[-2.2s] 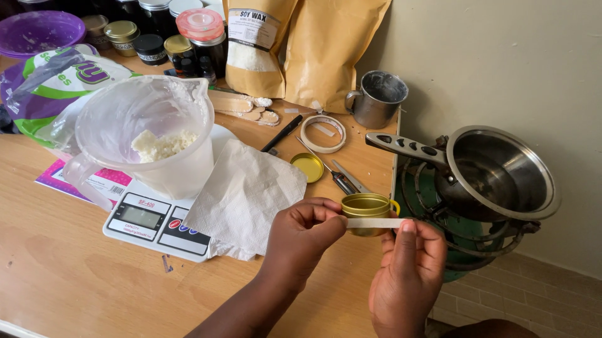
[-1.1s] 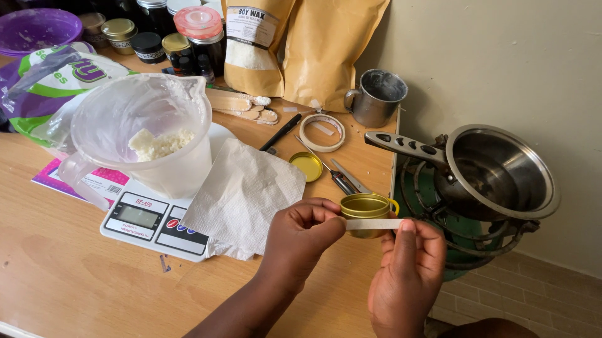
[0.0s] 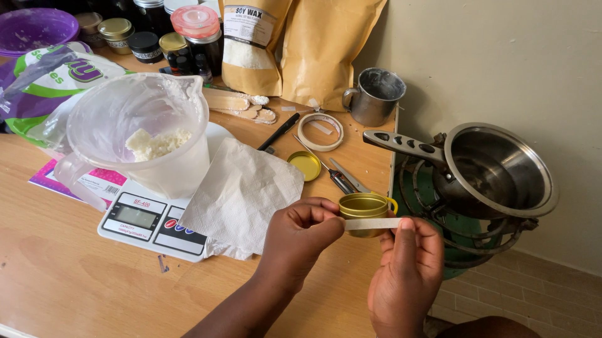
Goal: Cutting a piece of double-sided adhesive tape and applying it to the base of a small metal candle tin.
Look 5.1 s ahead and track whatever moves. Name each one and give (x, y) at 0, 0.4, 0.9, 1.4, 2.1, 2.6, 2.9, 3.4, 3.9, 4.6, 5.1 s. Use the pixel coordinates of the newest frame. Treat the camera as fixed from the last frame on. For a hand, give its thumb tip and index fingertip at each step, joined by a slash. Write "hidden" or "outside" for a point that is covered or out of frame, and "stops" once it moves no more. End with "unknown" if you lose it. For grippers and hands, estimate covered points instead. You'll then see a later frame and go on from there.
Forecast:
left hand: (340, 224)/(335, 232) (341, 225)/(336, 232) (339, 224)/(337, 231) (339, 225)/(336, 233) (341, 225)/(337, 233) (339, 225)/(336, 233) (339, 225)/(336, 233) (336, 225)/(333, 235) (339, 224)/(339, 229) (346, 220)/(341, 200) (366, 238)/(335, 185)
right hand: (411, 225)/(403, 223) (411, 225)/(403, 223) (410, 225)/(404, 224) (410, 225)/(403, 222) (412, 225)/(401, 221) (410, 224)/(399, 222) (410, 224)/(398, 221) (409, 224)/(399, 221) (410, 227)/(400, 222) (416, 226)/(406, 222) (400, 231)/(391, 226)

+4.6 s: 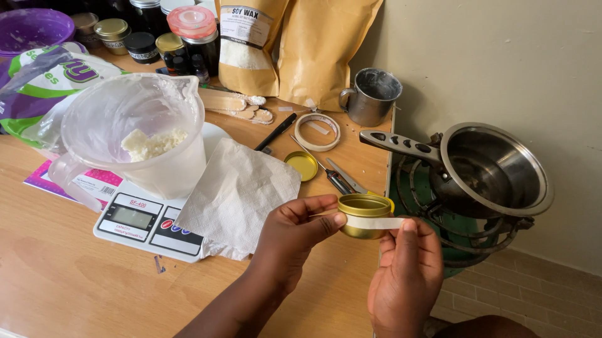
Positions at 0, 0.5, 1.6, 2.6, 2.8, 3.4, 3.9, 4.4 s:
small gold metal candle tin: (364, 213) (351, 210) (350, 214) (358, 216) (359, 216) (363, 216) stops
strip of white double-sided tape: (373, 223) (358, 217) (358, 224) (360, 228) (362, 230) (364, 232) (362, 221) (363, 226)
left hand: (342, 220)/(337, 200) (362, 237)/(332, 185) (361, 245)/(342, 195) (365, 250)/(345, 194) (366, 252)/(345, 196) (367, 255)/(349, 195) (359, 241)/(361, 190) (366, 249)/(361, 193)
right hand: (412, 225)/(402, 221) (396, 231)/(387, 226) (397, 227)/(389, 225) (399, 224)/(391, 225) (398, 224)/(393, 224) (402, 227)/(398, 226) (398, 217)/(403, 212) (369, 230)/(378, 197)

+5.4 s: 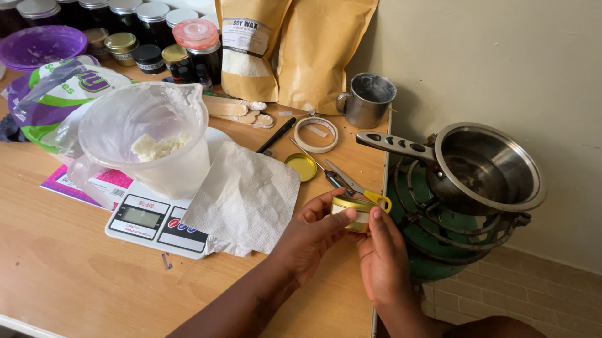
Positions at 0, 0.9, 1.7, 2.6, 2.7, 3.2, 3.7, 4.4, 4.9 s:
small gold metal candle tin: (353, 213) (358, 215) (349, 203) (351, 199) (350, 199) (359, 200) (362, 200) (359, 200) (357, 197)
strip of white double-sided tape: (357, 216) (353, 217) (349, 209) (340, 205) (340, 205) (358, 206) stops
left hand: (351, 212)/(349, 191) (340, 207)/(345, 193) (346, 208)/(340, 184) (359, 209)/(337, 175) (361, 211)/(341, 181) (348, 199)/(354, 182) (341, 187)/(350, 181) stops
right hand: (378, 210)/(351, 196) (369, 219)/(358, 200) (369, 206)/(362, 187) (364, 206)/(362, 184) (368, 207)/(360, 185) (376, 205)/(366, 188) (374, 205)/(371, 182) (385, 200)/(364, 176) (366, 208)/(365, 179)

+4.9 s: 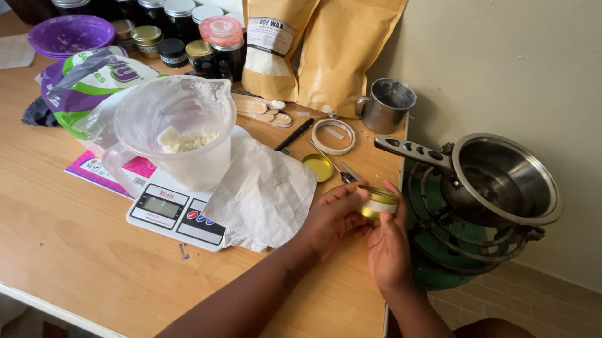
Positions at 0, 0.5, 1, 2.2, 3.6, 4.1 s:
left hand: (365, 194)/(371, 186) (377, 213)/(374, 185) (357, 193)/(369, 191) (356, 193)/(367, 196) (373, 202)/(371, 185) (359, 194)/(369, 187)
right hand: (387, 213)/(386, 184) (388, 215)/(384, 194) (405, 211)/(384, 194) (400, 214)/(386, 203) (382, 211)/(376, 190) (400, 211)/(379, 185)

